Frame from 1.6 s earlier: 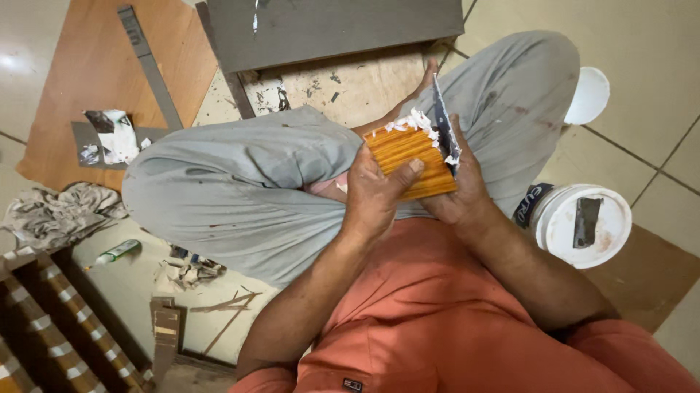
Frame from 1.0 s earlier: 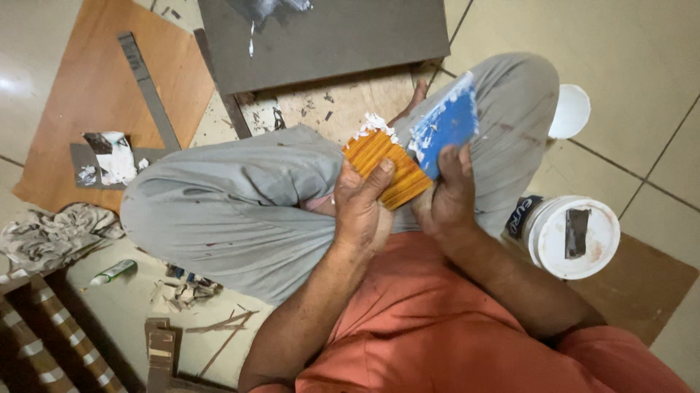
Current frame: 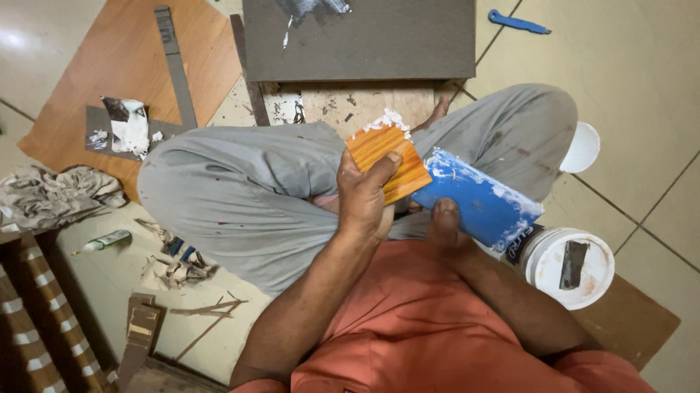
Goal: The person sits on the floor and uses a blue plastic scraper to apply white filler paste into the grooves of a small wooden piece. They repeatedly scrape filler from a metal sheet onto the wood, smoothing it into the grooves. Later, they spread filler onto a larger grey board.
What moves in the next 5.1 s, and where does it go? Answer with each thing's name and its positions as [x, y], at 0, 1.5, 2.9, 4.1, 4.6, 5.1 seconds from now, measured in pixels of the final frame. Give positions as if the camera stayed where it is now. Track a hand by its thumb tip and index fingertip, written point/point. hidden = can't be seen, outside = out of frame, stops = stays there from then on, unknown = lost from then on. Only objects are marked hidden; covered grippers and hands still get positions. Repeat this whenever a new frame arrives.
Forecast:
orange wood-grain laminate piece: [388, 162] [336, 156] [364, 145] [368, 178] [353, 181] [290, 178]
blue plastic scraper: [477, 200] [470, 197] [447, 229] [466, 203] [462, 201] [504, 156]
left hand: [397, 154]/[383, 127] [338, 150]/[322, 119] [369, 140]/[352, 116] [377, 175]/[360, 150] [359, 179]/[345, 149] [286, 173]/[274, 144]
right hand: [456, 213]/[436, 177] [452, 194]/[430, 190] [436, 228]/[431, 218] [442, 215]/[429, 213] [429, 197]/[418, 186] [478, 169]/[473, 140]

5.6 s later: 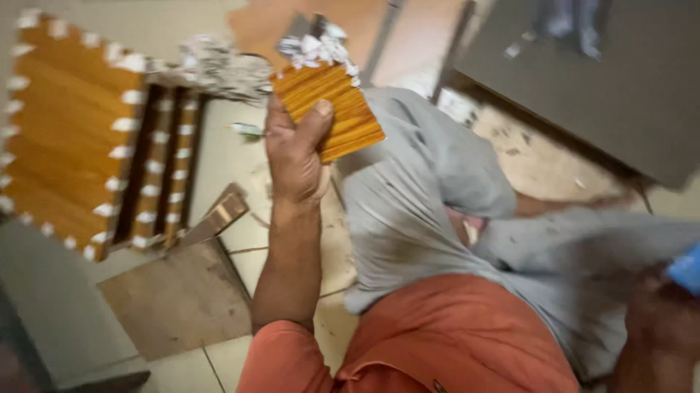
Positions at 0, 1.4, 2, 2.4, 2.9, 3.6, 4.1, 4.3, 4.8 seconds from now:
orange wood-grain laminate piece: [327, 111] [307, 71] [323, 78] [314, 37] [311, 29] [314, 40] [286, 47] [342, 54] [487, 184]
blue plastic scraper: [686, 270] [421, 42] [391, 31] [382, 1] outside outside outside [501, 53] [549, 232]
left hand: [322, 108]/[296, 69] [304, 78]/[308, 67] [324, 74]/[322, 65] [313, 48]/[315, 32] [325, 41]/[324, 23] [313, 47]/[319, 44] [286, 48]/[274, 32] [343, 54]/[331, 31] [494, 190]/[490, 167]
right hand: [699, 276]/[683, 269] [407, 48]/[408, 53] [379, 22]/[369, 33] outside outside outside [417, 2]/[409, 14] [486, 72]/[475, 78] [518, 236]/[514, 231]

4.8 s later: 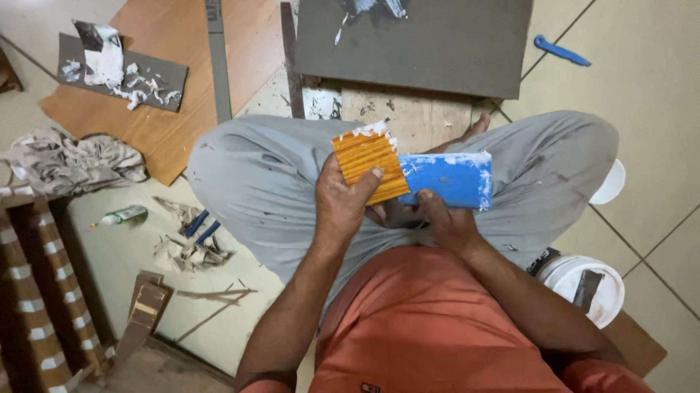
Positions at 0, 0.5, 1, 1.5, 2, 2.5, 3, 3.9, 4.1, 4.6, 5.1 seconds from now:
orange wood-grain laminate piece: [370, 166] [379, 180] [396, 182] [415, 178] [392, 175] [432, 192] [449, 200] [446, 184] [483, 225] [439, 178] [447, 186]
blue plastic scraper: [445, 180] [454, 194] [452, 211] [449, 220] [455, 204] [470, 205] [417, 170] [481, 199] [448, 179] [480, 199] [477, 207]
left hand: [377, 170]/[366, 149] [385, 182]/[371, 165] [398, 183]/[385, 171] [419, 178]/[406, 168] [397, 177]/[388, 161] [437, 192]/[429, 176] [462, 213]/[453, 188] [446, 188]/[438, 167] [471, 222]/[461, 196] [443, 182]/[433, 164] [450, 189]/[446, 168]
right hand: [423, 195]/[419, 192] [430, 206]/[422, 209] [423, 222]/[422, 213] [416, 219]/[409, 215] [426, 210]/[423, 199] [424, 204]/[419, 190] [426, 202]/[419, 188] [431, 193]/[429, 175] [434, 198]/[433, 181] [439, 201]/[438, 182] [443, 200]/[441, 187]

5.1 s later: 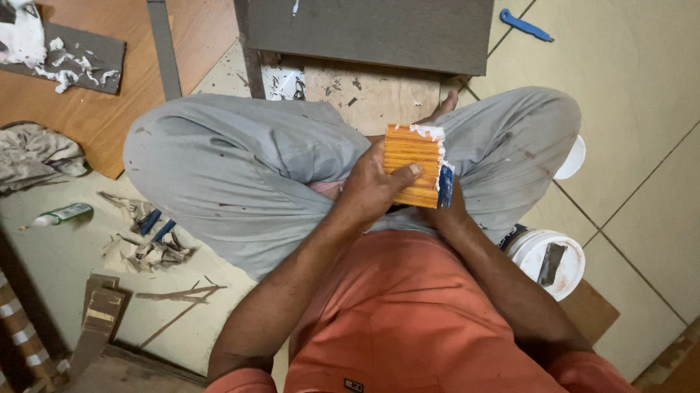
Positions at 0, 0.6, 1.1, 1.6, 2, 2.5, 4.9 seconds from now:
orange wood-grain laminate piece: [413, 165] [417, 201] [121, 108] [67, 95] stops
blue plastic scraper: [445, 186] [419, 151] [454, 150] [416, 157] [475, 168] [406, 139] [411, 134]
left hand: [416, 168]/[412, 146] [417, 212]/[414, 188] [117, 137]/[94, 119] [136, 66]/[117, 46] [413, 182]/[412, 165] [390, 119]/[397, 120] [379, 110]/[384, 106]
right hand: [412, 180]/[409, 167] [403, 185]/[401, 171] [422, 162]/[421, 155] [390, 176]/[388, 165] [455, 184]/[446, 168] [536, 213]/[542, 205] [487, 209]/[488, 196]

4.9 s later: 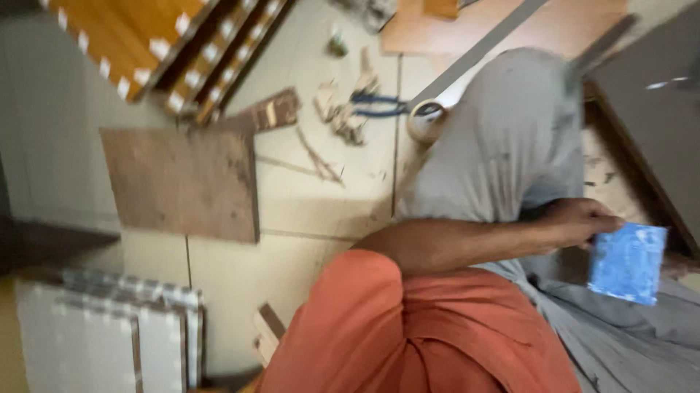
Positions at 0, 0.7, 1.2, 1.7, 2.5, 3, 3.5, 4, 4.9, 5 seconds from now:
blue plastic scraper: [628, 263] [556, 234] [554, 223] [563, 214] [558, 204] [557, 181] [580, 225] [579, 183] outside outside
left hand: [632, 222]/[627, 222] [550, 201]/[546, 197] [552, 180]/[552, 184] [569, 187]/[568, 189] [567, 179]/[566, 183] [564, 160]/[565, 168] [579, 212]/[583, 193] [568, 163]/[573, 167] outside outside
right hand: [586, 373]/[592, 364] outside outside outside outside outside outside outside outside outside

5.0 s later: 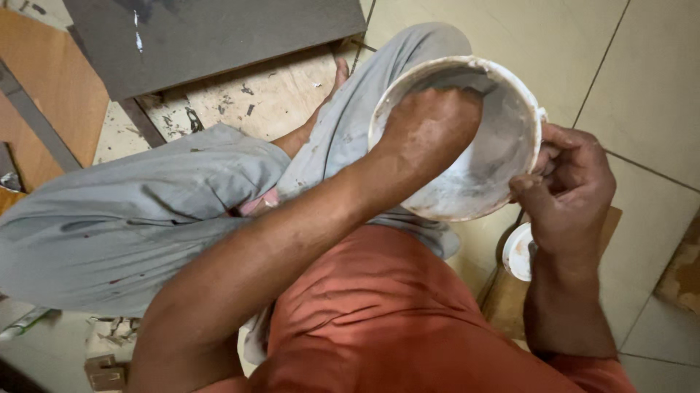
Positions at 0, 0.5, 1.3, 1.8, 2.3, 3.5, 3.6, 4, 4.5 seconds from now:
blue plastic scraper: [484, 106] [497, 120] outside outside [212, 22] [125, 0] outside outside outside
white filler bucket with dark label: [456, 139] [448, 140] outside hidden hidden outside stops
large grey board: [213, 31] [213, 31] [213, 31] [213, 31] [213, 31] outside outside outside outside
left hand: [458, 116]/[459, 116] [468, 142]/[475, 134] outside outside [224, 38]/[221, 39] [128, 3]/[112, 5] outside outside outside
right hand: [515, 173]/[537, 142] [501, 176]/[531, 143] outside unknown

